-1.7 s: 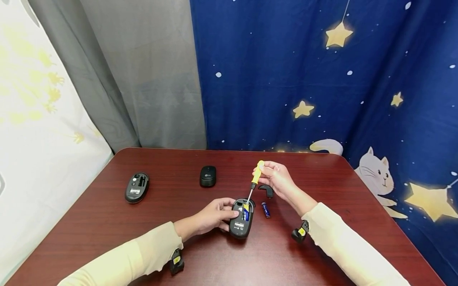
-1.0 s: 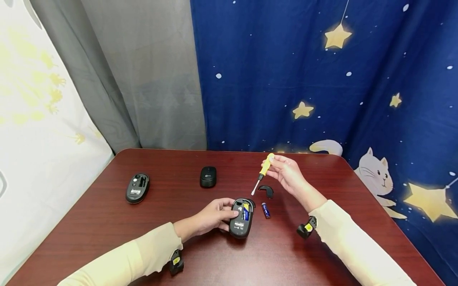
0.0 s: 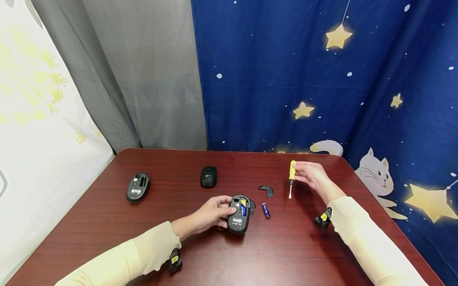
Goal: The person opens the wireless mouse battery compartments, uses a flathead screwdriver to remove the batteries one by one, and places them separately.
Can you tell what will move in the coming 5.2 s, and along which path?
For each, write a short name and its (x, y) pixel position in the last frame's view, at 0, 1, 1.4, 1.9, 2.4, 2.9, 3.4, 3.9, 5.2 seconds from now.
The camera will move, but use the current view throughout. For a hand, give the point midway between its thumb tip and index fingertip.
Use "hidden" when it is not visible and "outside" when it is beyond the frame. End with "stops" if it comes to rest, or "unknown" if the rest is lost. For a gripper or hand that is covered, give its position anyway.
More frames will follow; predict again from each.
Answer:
yellow-handled screwdriver: (292, 178) (296, 189) (295, 190) (296, 190) (297, 191) (295, 182) stops
right hand: (290, 164) (292, 179) (290, 181) (291, 181) (293, 180) (294, 175) (274, 182) (248, 198) (241, 211)

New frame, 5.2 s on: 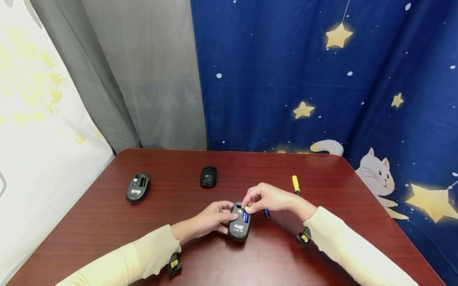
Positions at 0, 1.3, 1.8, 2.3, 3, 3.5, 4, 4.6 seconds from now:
black wireless mouse: (240, 221) (237, 219) (230, 215) (230, 218) stops
blue and yellow battery: (246, 215) (275, 196) (278, 202) (278, 207) stops
left hand: (235, 216) (230, 214) (224, 210) (225, 212) (225, 214) (223, 213) stops
right hand: (241, 212) (268, 188) (271, 195) (272, 202) stops

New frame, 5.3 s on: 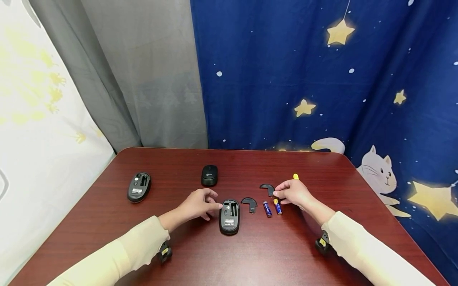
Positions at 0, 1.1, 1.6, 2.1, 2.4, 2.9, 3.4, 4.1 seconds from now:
left hand: (215, 202) (199, 178) (199, 178) (199, 179) (198, 179) (199, 177) (199, 177) (197, 174)
right hand: (271, 194) (222, 175) (214, 178) (209, 180) (210, 180) (209, 179) (209, 179) (209, 174)

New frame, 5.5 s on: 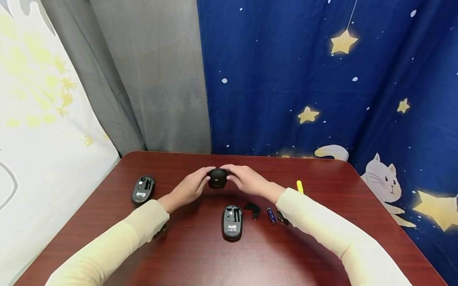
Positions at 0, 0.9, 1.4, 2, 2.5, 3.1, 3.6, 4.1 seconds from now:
black wireless mouse: (218, 178) (228, 192) (235, 205) (239, 212) (241, 215) (242, 217) stops
curved black battery cover: hidden (230, 180) (238, 191) (244, 198) (246, 201) (246, 202) (247, 200) (248, 196)
left hand: (208, 173) (218, 182) (226, 194) (234, 210) (235, 212) (235, 214) stops
right hand: (219, 174) (231, 181) (239, 194) (243, 200) (243, 200) (238, 206) (239, 205) (242, 198)

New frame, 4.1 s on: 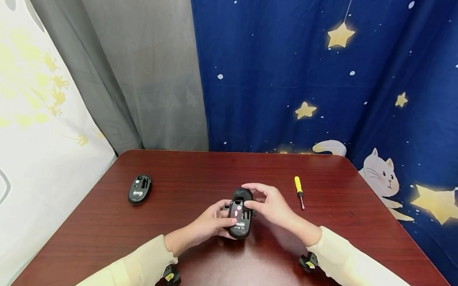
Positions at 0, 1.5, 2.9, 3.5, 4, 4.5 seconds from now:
black wireless mouse: (240, 218) (233, 215) stops
curved black battery cover: (245, 194) (271, 222) (270, 233) stops
left hand: (234, 214) (227, 209) stops
right hand: (239, 196) (266, 221) (268, 234) (269, 235) (278, 217) (289, 190)

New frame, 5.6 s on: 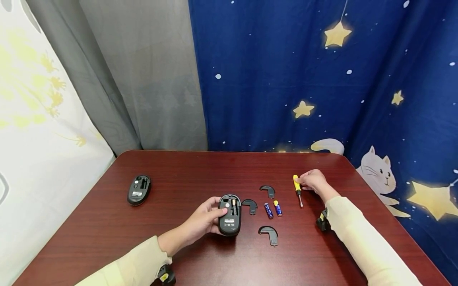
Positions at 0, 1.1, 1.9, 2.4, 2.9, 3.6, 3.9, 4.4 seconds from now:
yellow-handled screwdriver: (298, 190) (297, 188) (288, 178) (275, 174) (258, 179) (250, 182) (248, 185) (245, 192)
right hand: (294, 180) (292, 179) (283, 165) (273, 157) (257, 163) (247, 172) (243, 179) (237, 190)

